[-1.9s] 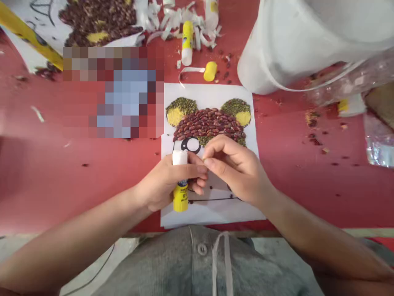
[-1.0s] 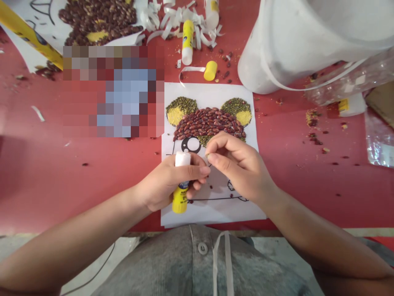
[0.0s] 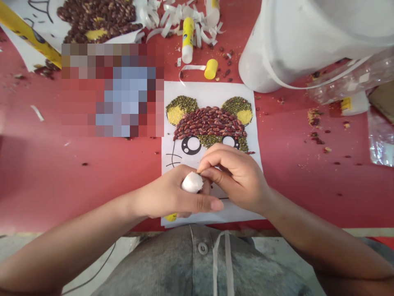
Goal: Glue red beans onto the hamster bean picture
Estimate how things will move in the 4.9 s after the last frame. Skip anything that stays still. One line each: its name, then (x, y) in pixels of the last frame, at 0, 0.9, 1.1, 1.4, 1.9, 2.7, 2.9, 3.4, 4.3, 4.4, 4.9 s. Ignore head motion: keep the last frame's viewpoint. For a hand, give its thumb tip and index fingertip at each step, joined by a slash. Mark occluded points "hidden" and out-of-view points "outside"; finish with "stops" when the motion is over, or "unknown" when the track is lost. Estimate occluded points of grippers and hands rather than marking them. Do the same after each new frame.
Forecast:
small bean: (199, 173) (201, 175) (203, 173) (202, 170) (201, 173) (218, 147) (213, 148) (218, 146) hidden hidden hidden
left hand: (226, 205)/(195, 209) (227, 203)/(193, 207) (228, 203)/(192, 204) (225, 199)/(191, 202) (226, 199)/(196, 201) (222, 200)/(192, 198) (223, 204)/(191, 199) (223, 201)/(190, 198) stops
right hand: (201, 168)/(203, 178) (203, 169)/(205, 180) (205, 169)/(207, 178) (205, 165)/(206, 175) (205, 170)/(206, 178) (225, 145)/(221, 152) (219, 144)/(217, 151) (222, 148)/(219, 148) (218, 146)/(214, 143) stops

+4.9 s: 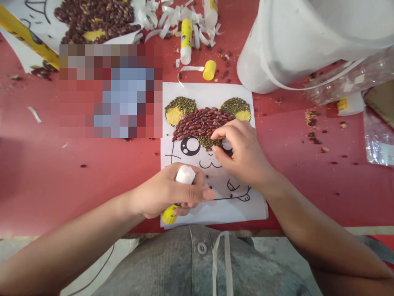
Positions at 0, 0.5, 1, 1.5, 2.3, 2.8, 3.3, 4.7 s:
yellow glue stick with blue label: (178, 194) (174, 185) (169, 179) (168, 179) (178, 183) (184, 193) (185, 197) (182, 200)
handful of red beans: hidden (185, 177) (187, 161) (192, 163) (189, 180) hidden hidden hidden
small bean: hidden hidden hidden hidden (214, 153) (199, 171) (197, 175) (207, 149)
left hand: (222, 201)/(191, 198) (203, 166)/(189, 177) (180, 144)/(203, 142) (177, 140)/(209, 143) (207, 164)/(200, 174) (222, 201)/(198, 207) (223, 209)/(192, 210) (221, 216)/(191, 210)
right hand: (216, 146)/(213, 141) (230, 135)/(232, 136) (237, 132)/(243, 152) (217, 149)/(211, 151) (218, 152)/(218, 159) (205, 169)/(205, 178) (203, 170)/(203, 182) (211, 147)/(211, 153)

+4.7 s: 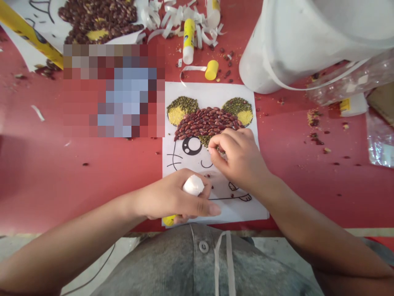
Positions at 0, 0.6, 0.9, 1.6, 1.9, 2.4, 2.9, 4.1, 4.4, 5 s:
yellow glue stick with blue label: (184, 199) (184, 199) (184, 198) (182, 199) (182, 198) (177, 186) (170, 175) (177, 177) (182, 179) (183, 180)
handful of red beans: hidden hidden hidden hidden hidden hidden (189, 158) (197, 162) (197, 169) (198, 174)
small bean: hidden hidden hidden hidden hidden hidden hidden (218, 149) (212, 152) (208, 158)
left hand: (222, 215)/(193, 208) (222, 213)/(192, 206) (222, 213)/(192, 207) (221, 212)/(192, 206) (221, 212)/(191, 204) (207, 172)/(188, 180) (184, 145)/(205, 141) (191, 147)/(213, 145) (206, 154)/(216, 157) (210, 168)/(212, 163)
right hand: (213, 146)/(212, 153) (211, 145)/(209, 145) (211, 145)/(209, 141) (220, 149)/(206, 147) (224, 147)/(206, 145) (233, 138)/(235, 140) (237, 140)/(242, 159) (225, 149)/(219, 150) (218, 153)/(213, 154) (214, 158)/(207, 160)

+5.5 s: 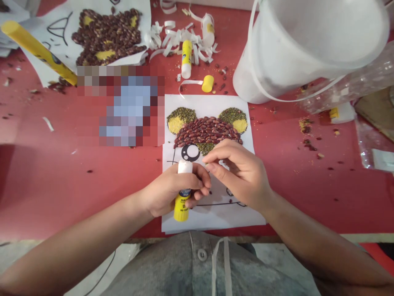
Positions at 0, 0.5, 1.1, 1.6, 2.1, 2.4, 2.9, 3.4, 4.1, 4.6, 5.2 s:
yellow glue stick with blue label: (183, 192) (186, 194) (187, 196) (186, 196) (183, 197) (180, 197) (179, 201) (177, 201) stops
small bean: (204, 164) (202, 169) (199, 176) (199, 178) (201, 178) (217, 157) hidden hidden hidden hidden hidden
left hand: (204, 188)/(206, 186) (204, 201)/(212, 205) (199, 205)/(208, 211) (200, 206)/(209, 211) (199, 205)/(207, 209) (195, 204)/(202, 207) (193, 209)/(201, 213) (191, 207)/(199, 210) stops
right hand: (209, 163)/(205, 166) (202, 170)/(193, 173) (203, 173)/(201, 179) (205, 173)/(202, 184) (204, 174)/(204, 182) (219, 156)/(218, 161) (210, 153)/(202, 159) (216, 153)/(204, 159) (214, 156)/(200, 156) (218, 153)/(207, 156) (217, 155)/(204, 158)

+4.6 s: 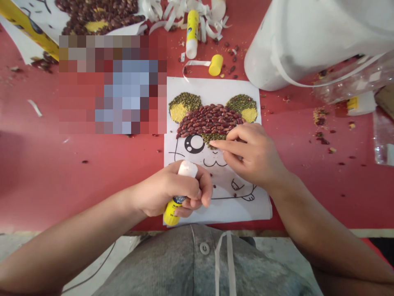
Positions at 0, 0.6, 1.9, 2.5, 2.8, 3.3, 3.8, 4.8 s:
yellow glue stick with blue label: (180, 193) (180, 193) (179, 180) (174, 180) (177, 183) (178, 186) (180, 186) (187, 181)
handful of red beans: hidden hidden (199, 165) (194, 164) (194, 168) (196, 171) (198, 174) (199, 177)
left hand: (196, 202)/(204, 204) (197, 200)/(206, 204) (194, 164)/(219, 154) (178, 153)/(214, 141) (184, 156)/(217, 147) (186, 161)/(208, 155) (190, 166)/(215, 154) (213, 169)/(215, 167)
right hand: (225, 144)/(212, 147) (223, 146)/(208, 149) (233, 150)/(232, 167) (210, 162)/(203, 163) (204, 161)/(201, 166) (208, 159)/(198, 162) (206, 160)/(202, 166) (217, 161)/(215, 168)

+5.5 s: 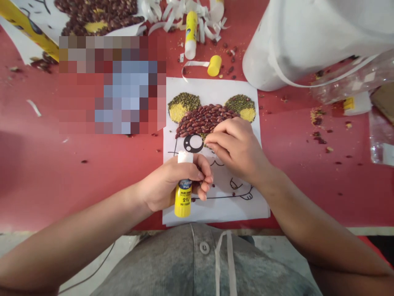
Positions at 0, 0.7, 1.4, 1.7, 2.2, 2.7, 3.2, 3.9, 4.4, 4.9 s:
yellow glue stick with blue label: (184, 185) (183, 183) (182, 181) (182, 180) (182, 179) (178, 178) (170, 171) (170, 170) (174, 173) (171, 172)
handful of red beans: (197, 180) (196, 180) (195, 178) (195, 177) (196, 173) (196, 166) (186, 159) (184, 161) (192, 162) (190, 158)
left hand: (204, 180)/(207, 178) (203, 177)/(204, 173) (201, 172)/(204, 170) (200, 170)/(205, 169) (198, 167)/(202, 165) (195, 157)/(213, 157) (182, 144)/(196, 145) (183, 144)/(186, 149) (187, 142)/(198, 145) (185, 137)/(200, 135)
right hand: (210, 139)/(206, 147) (223, 143)/(208, 148) (220, 146)/(205, 148) (222, 146)/(206, 148) (232, 141)/(211, 137) (247, 131)/(227, 130) (238, 140)/(218, 148) (223, 160)/(213, 161) (208, 171)/(199, 173) (210, 165)/(203, 159)

